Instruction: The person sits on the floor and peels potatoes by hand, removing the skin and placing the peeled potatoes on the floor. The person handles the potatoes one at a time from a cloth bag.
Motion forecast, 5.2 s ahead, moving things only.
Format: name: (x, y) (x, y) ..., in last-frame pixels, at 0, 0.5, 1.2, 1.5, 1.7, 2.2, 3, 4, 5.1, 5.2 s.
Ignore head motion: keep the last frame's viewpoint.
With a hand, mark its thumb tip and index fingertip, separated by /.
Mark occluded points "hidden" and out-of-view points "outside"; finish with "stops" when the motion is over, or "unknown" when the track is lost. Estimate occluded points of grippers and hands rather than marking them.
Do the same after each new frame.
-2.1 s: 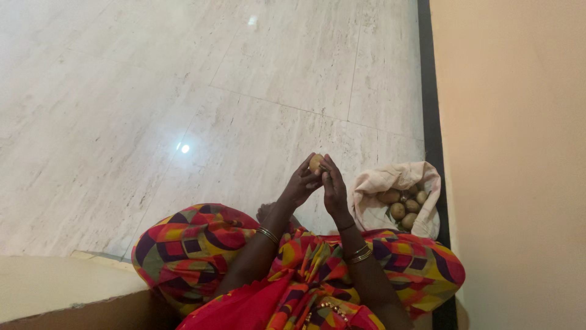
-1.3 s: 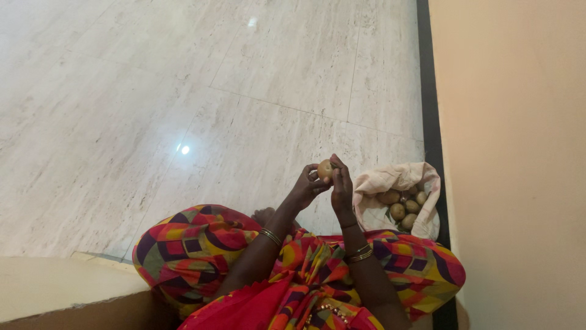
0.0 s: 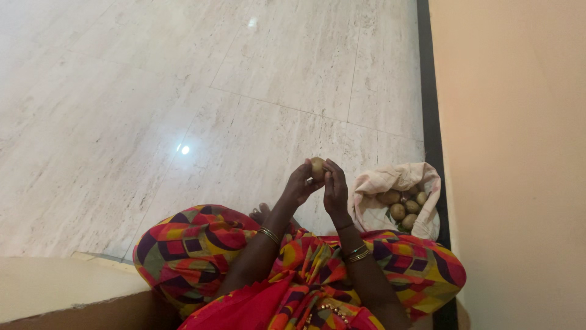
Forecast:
small round brown potato: (317, 168) (331, 180) (325, 176) (331, 176) (334, 178) (320, 168) (324, 167) (337, 160) (332, 144) (332, 145)
left hand: (305, 161)/(318, 163) (322, 176)/(331, 172) (325, 178)/(325, 165) (329, 185)/(328, 169) (332, 189)/(332, 171) (316, 171)/(317, 165) (317, 166)/(324, 163) (336, 160)/(338, 153) (323, 147)/(329, 130) (324, 150)/(327, 130)
right hand: (329, 173)/(325, 164) (341, 168)/(335, 161) (327, 173)/(322, 165) (333, 170)/(329, 163) (339, 167)/(334, 161) (332, 169)/(328, 161) (340, 168)/(335, 160) (351, 157)/(345, 149) (344, 161)/(341, 154) (344, 161)/(342, 154)

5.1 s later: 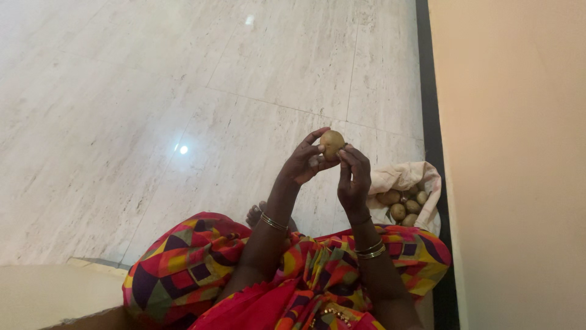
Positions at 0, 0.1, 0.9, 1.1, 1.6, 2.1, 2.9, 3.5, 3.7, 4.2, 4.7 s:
small round brown potato: (331, 145) (331, 145) (321, 145) (321, 143) (305, 181) stops
larger oval brown potato: hidden hidden hidden hidden hidden hidden hidden hidden (377, 201) (372, 192) (323, 156)
left hand: (322, 147)/(328, 129) (323, 150)/(326, 129) (318, 151)/(313, 135) (316, 151)/(311, 136) (314, 144)/(311, 146) (311, 142)/(310, 142) (308, 141)/(309, 142) (319, 147)/(319, 147) (322, 147)/(322, 148) (323, 148)/(323, 148) (308, 140)/(325, 142)
right hand: (343, 161)/(340, 154) (344, 161)/(341, 153) (334, 143)/(328, 136) (323, 146)/(325, 135) (297, 185)/(302, 176) (301, 187)/(309, 173) (362, 188)/(376, 171) (371, 200)/(390, 175) (370, 206)/(393, 178) (368, 180)/(371, 182) (325, 158)/(337, 142)

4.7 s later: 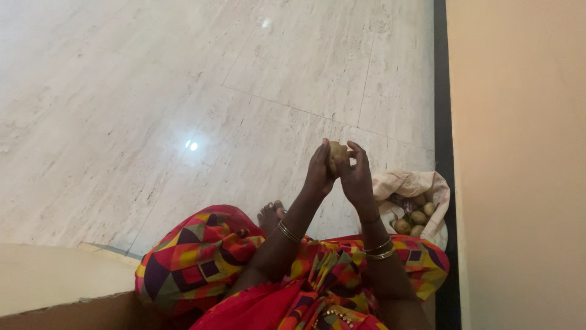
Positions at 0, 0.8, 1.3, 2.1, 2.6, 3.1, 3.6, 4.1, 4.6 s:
larger oval brown potato: (336, 157) (326, 151) (331, 153) (344, 157) (341, 164) (339, 151) (344, 162) (336, 149) (349, 164)
left hand: (322, 140)/(338, 143) (316, 145)/(322, 141) (316, 146)/(328, 138) (337, 157)/(349, 140) (334, 150)/(346, 151) (330, 147)/(332, 139) (342, 168)/(345, 141) (335, 150)/(328, 136) (345, 170)/(348, 147)
right hand: (338, 159)/(350, 144) (326, 161)/(322, 146) (344, 154)/(341, 135) (355, 157)/(354, 134) (359, 151)/(351, 142) (358, 156)/(360, 151) (357, 158)/(359, 152) (351, 160)/(349, 155) (366, 156)/(365, 150)

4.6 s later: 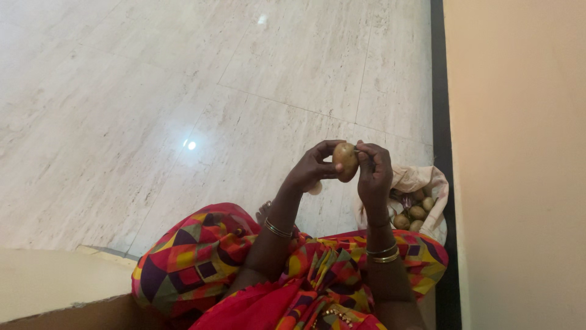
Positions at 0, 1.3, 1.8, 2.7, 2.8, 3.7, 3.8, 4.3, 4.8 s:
larger oval brown potato: (345, 161) (342, 159) (345, 162) (345, 163) (345, 164) (337, 149) (336, 147) (347, 157) (349, 157)
left hand: (342, 167)/(344, 144) (346, 167)/(341, 141) (349, 171)/(345, 145) (349, 173)/(346, 146) (349, 173)/(346, 146) (335, 150)/(330, 145) (334, 147)/(329, 144) (343, 158)/(341, 146) (343, 156)/(345, 147)
right hand: (363, 153)/(361, 148) (359, 158)/(357, 151) (363, 158)/(361, 151) (364, 159)/(360, 152) (364, 159)/(360, 152) (349, 162)/(345, 148) (348, 162)/(345, 149) (365, 158)/(362, 150) (368, 159)/(367, 149)

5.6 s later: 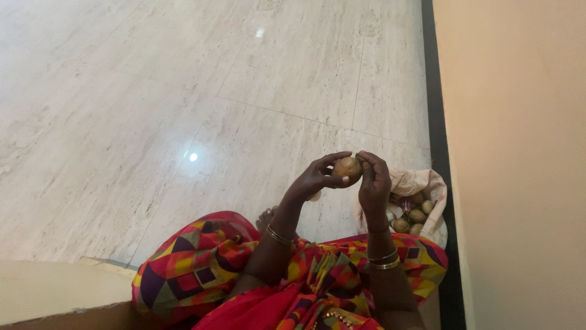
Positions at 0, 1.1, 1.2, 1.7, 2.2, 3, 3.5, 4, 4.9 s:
larger oval brown potato: (347, 171) (338, 162) (340, 165) (347, 173) (349, 173) (338, 163) (335, 161) (336, 165) (341, 164)
left hand: (348, 181)/(350, 155) (335, 158)/(335, 145) (341, 162)/(335, 150) (342, 174)/(348, 158) (340, 178)/(347, 158) (333, 163)/(332, 150) (328, 158)/(328, 149) (340, 167)/(331, 149) (344, 172)/(335, 149)
right hand: (367, 163)/(363, 154) (354, 166)/(351, 159) (357, 166)/(353, 157) (366, 165)/(360, 155) (369, 167)/(362, 155) (346, 184)/(345, 156) (351, 182)/(347, 156) (349, 179)/(340, 159) (358, 173)/(354, 155)

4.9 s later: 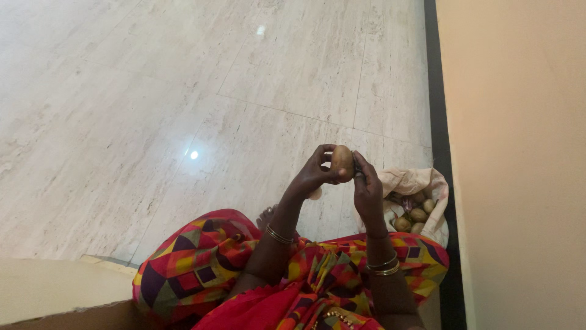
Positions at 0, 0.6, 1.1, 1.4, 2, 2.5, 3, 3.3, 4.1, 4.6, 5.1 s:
larger oval brown potato: (342, 163) (341, 168) (342, 163) (337, 157) (332, 153) (344, 168) (345, 159) (343, 159) (352, 174) (345, 161) (347, 169)
left hand: (345, 171)/(336, 148) (347, 184)/(341, 154) (340, 171)/(337, 148) (335, 160)/(327, 146) (342, 163)/(321, 144) (348, 186)/(345, 156) (349, 176)/(342, 146) (345, 173)/(342, 149) (348, 187)/(351, 159) (342, 169)/(342, 142) (338, 168)/(347, 152)
right hand: (359, 172)/(356, 154) (356, 176)/(348, 159) (360, 174)/(356, 157) (358, 176)/(354, 158) (353, 177)/(345, 160) (362, 172)/(355, 156) (357, 172)/(353, 155) (352, 173)/(350, 157) (373, 175)/(366, 159) (365, 176)/(362, 160) (368, 174)/(361, 160)

